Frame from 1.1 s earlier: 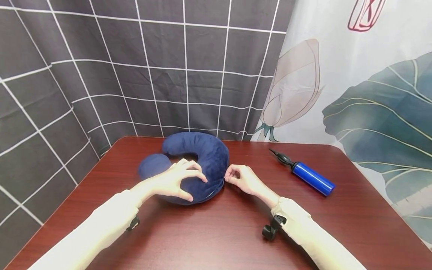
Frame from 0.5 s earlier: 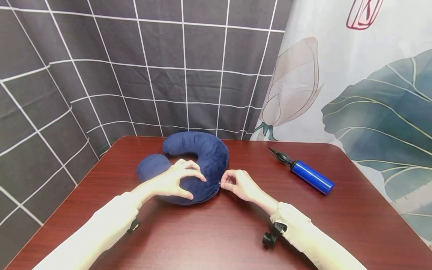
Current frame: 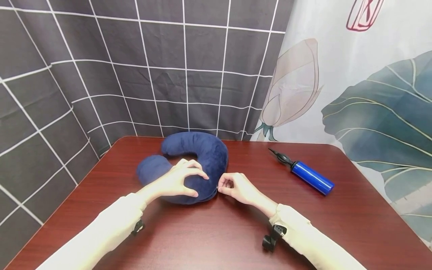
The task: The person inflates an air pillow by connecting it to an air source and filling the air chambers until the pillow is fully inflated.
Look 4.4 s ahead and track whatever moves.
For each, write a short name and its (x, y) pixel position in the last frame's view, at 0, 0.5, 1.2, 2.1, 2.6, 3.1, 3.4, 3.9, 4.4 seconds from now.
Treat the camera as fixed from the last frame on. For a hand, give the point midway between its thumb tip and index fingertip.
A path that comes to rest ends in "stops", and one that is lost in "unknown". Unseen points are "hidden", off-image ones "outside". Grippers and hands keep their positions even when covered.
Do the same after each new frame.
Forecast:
left hand: (206, 189) (213, 185) (211, 182) (196, 193) (197, 192) (198, 192) (204, 189) (212, 185) (192, 179)
right hand: (222, 190) (226, 188) (225, 191) (224, 194) (216, 199) (217, 199) (223, 195) (230, 188) (231, 189)

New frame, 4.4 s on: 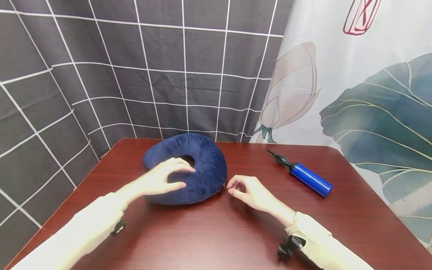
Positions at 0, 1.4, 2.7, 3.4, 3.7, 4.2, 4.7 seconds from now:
navy blue U-shaped neck pillow: (193, 167) (195, 166) (200, 164) (201, 164) (203, 162) (206, 160) (207, 160)
left hand: (192, 181) (203, 184) (214, 173) (205, 166) (204, 166) (203, 167) (199, 166)
right hand: (231, 191) (236, 183) (233, 168) (226, 165) (231, 161) (235, 157) (236, 161)

